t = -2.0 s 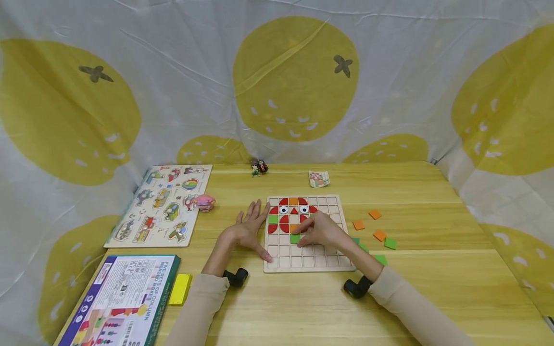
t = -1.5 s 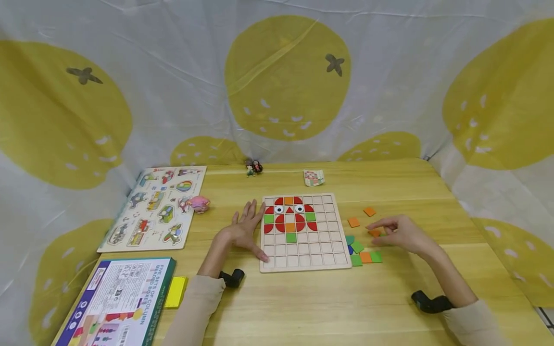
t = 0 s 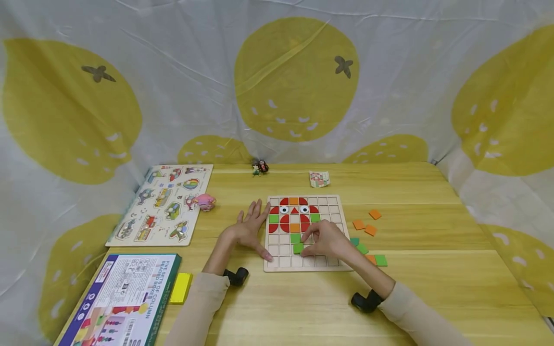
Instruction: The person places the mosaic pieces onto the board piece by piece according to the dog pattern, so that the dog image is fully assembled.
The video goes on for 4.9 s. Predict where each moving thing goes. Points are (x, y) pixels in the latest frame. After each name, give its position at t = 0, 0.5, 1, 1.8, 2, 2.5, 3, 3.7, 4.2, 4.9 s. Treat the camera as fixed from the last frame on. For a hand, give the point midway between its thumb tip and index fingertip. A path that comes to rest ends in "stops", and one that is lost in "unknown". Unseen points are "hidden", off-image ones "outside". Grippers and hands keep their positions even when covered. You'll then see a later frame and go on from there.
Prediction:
light green square tile: (381, 260) (381, 260) (381, 260) (361, 241) (318, 247) (299, 256) stops
orange square tile: (358, 225) (358, 225) (358, 225) (358, 225) (358, 225) (358, 225) (358, 225) (359, 224) (342, 222) (308, 234)
right hand: (295, 251) (291, 252) (352, 245) (355, 247) (314, 250) (294, 259) (291, 259) (354, 227) (338, 225) (303, 236)

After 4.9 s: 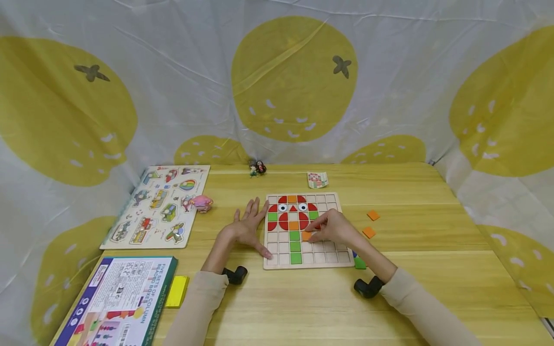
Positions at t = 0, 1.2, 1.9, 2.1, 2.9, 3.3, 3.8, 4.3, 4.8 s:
orange square tile: (373, 215) (373, 215) (368, 222) (369, 222) (372, 219) (370, 217) (320, 231) (317, 234) (316, 234)
right hand: (302, 237) (369, 215) (360, 218) (358, 220) (368, 221) (365, 220) (315, 234) (312, 237) (342, 226)

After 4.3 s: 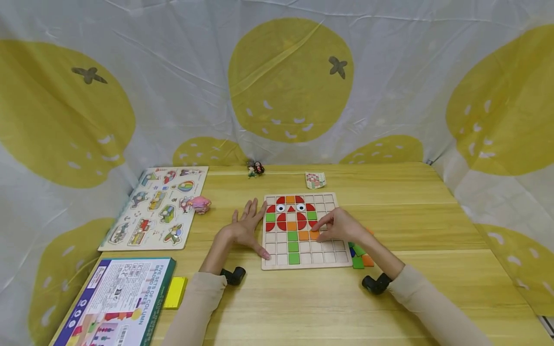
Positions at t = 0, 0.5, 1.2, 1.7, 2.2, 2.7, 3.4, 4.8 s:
orange square tile: (367, 233) (367, 233) (368, 231) (316, 242) (304, 246) stops
orange square tile: (368, 260) (368, 260) (368, 260) (368, 260) (368, 260) (368, 260) (367, 257) (350, 238)
right hand: (310, 237) (339, 226) (363, 234) (311, 245) (301, 249) (325, 240) (361, 254) (349, 242)

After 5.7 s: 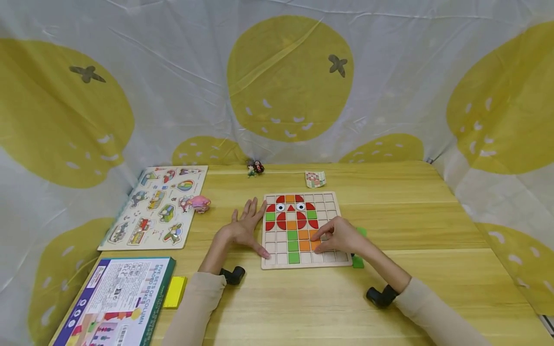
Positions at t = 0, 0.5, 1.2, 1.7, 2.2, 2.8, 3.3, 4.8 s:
teal quarter-circle tile: hidden (352, 237) (355, 226) (359, 224) (356, 224) (335, 229) (325, 234) (325, 234)
right hand: (310, 245) (349, 235) (348, 229) (353, 225) (350, 226) (329, 232) (321, 236) (352, 245)

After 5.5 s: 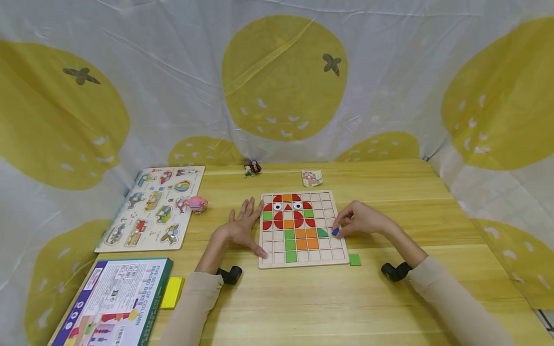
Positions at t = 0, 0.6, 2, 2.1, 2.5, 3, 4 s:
light green square tile: (366, 229) (366, 229) (326, 242) stops
right hand: (332, 234) (336, 229) (323, 245) (322, 245) (332, 242) (352, 259) unknown

